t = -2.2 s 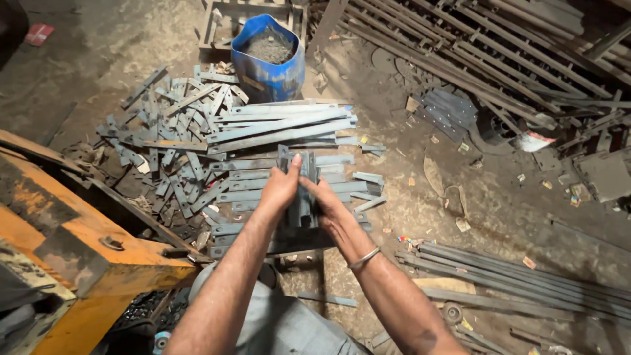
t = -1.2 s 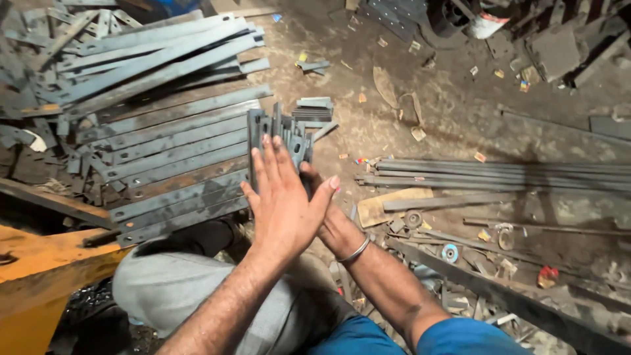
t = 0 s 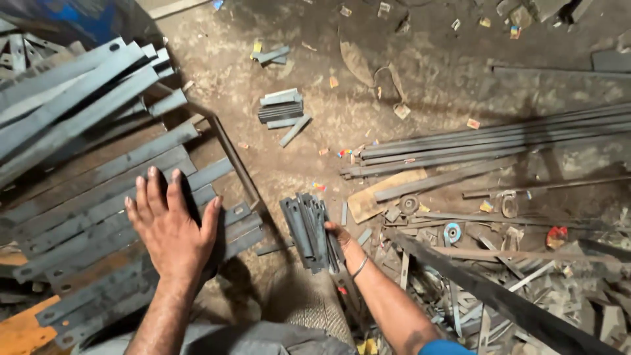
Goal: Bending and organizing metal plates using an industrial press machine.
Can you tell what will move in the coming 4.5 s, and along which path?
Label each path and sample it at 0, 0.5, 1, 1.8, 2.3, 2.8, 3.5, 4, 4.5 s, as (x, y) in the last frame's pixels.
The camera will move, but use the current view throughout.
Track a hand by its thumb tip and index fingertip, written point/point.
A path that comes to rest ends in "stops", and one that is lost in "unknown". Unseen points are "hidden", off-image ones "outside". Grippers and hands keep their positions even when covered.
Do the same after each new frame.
bundle of short grey metal plates with holes: (311, 232) (309, 195) (313, 194) (307, 178) stops
left hand: (219, 200)/(175, 173) (226, 186)/(184, 158) (237, 182)/(196, 156) (246, 183)/(206, 155) (248, 193)/(210, 165) (257, 175)/(216, 142) (240, 166)/(199, 126) (239, 160)/(197, 115) (200, 157)/(156, 107)
right hand: (327, 224)/(302, 228) (319, 193)/(301, 197) (317, 196)/(308, 202) (316, 190)/(318, 173) (324, 211)/(327, 197) (304, 121)/(304, 110) (316, 207)/(317, 197) (329, 266)/(332, 253) (345, 326)/(354, 306)

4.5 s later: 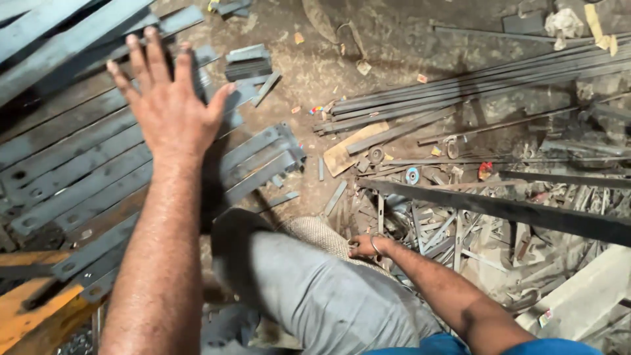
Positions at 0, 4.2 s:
stack of short dark grey metal strips: (248, 65) (300, 71)
left hand: (231, 83)/(182, 41) (281, 103)/(254, 78)
right hand: (349, 256)/(351, 243) (298, 87)/(295, 82)

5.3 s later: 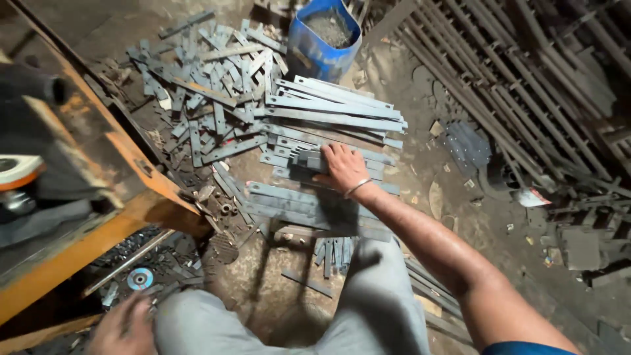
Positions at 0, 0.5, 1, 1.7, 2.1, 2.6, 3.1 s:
stack of short dark grey metal strips: (314, 161) (307, 178) (313, 169) (312, 169) (312, 173) (306, 187) (304, 184)
left hand: (143, 298)/(140, 288) (7, 321)/outside (3, 291)/outside outside (8, 272)/outside (4, 280)/outside outside
right hand: (317, 183)/(324, 152) (309, 193)/(316, 167) (313, 187)/(319, 158) (311, 187)/(319, 159) (313, 190)/(320, 161) (317, 200)/(316, 176) (313, 215)/(316, 203)

